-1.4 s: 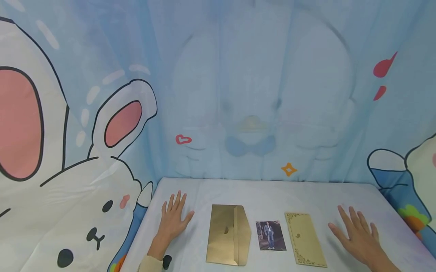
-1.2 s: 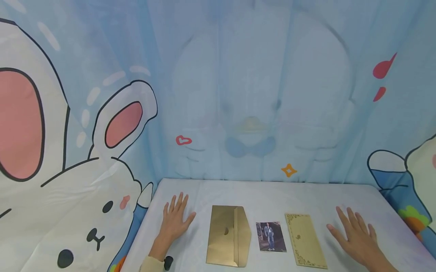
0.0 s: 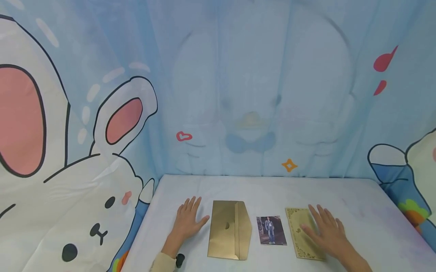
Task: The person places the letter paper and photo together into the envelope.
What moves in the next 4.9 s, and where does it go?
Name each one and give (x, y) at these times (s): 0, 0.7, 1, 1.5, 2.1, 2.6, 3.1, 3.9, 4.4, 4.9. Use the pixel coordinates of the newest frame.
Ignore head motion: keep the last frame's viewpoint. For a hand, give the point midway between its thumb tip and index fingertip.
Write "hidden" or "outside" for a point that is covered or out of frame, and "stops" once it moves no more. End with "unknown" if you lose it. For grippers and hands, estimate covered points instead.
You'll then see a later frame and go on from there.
left hand: (217, 204) (227, 211) (232, 213) (242, 215) (246, 216) (247, 216) (249, 219) (248, 218) (248, 217) (247, 222)
right hand: (315, 211) (293, 217) (284, 218) (271, 218) (256, 220) (251, 223) stops

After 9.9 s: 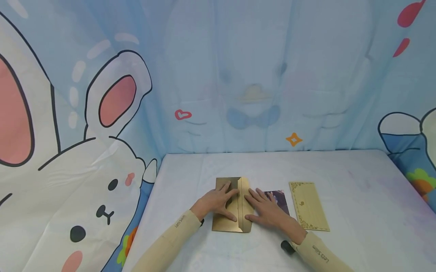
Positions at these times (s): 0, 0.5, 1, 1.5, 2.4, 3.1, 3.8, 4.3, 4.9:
right hand: (257, 203) (258, 202) (264, 200) (276, 199) (285, 200) (288, 194) (292, 190) (294, 190) (291, 187)

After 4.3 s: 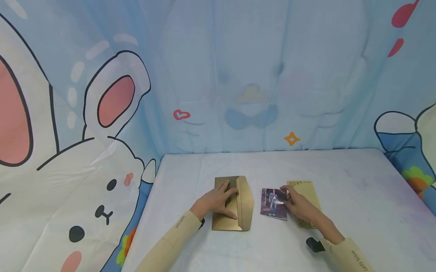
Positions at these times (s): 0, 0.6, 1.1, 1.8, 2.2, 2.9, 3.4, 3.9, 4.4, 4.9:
small photo of a person: (274, 204) (270, 201) (266, 201) (256, 200) (253, 199) (247, 201) (246, 202) (243, 202) (242, 204) (241, 205)
right hand: (292, 192) (290, 190) (284, 190) (274, 190) (271, 190) (264, 191) (262, 193) (257, 193) (255, 194) (252, 194)

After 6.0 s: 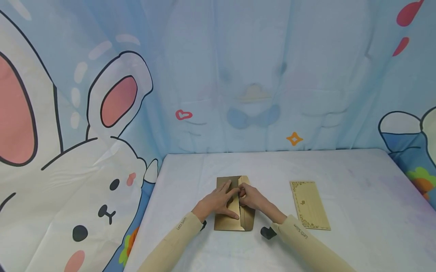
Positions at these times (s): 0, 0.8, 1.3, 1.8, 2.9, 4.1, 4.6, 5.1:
right hand: (250, 193) (251, 192) (250, 192) (255, 193) (273, 193) (304, 190) (313, 189) (324, 190)

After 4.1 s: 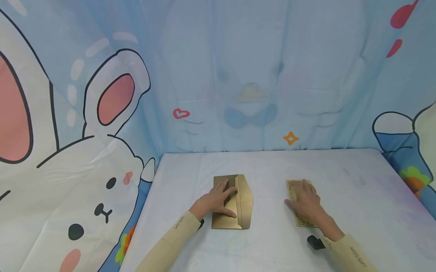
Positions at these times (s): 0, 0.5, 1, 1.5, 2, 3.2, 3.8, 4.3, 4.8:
folded cream letter paper with ornate border: (305, 203) (305, 203) (304, 202) (306, 203) (303, 203) (285, 202) (274, 198) (268, 198) (263, 198)
right hand: (300, 189) (309, 188) (320, 189) (324, 191) (324, 192) (304, 190) (293, 187) (286, 187) (280, 186)

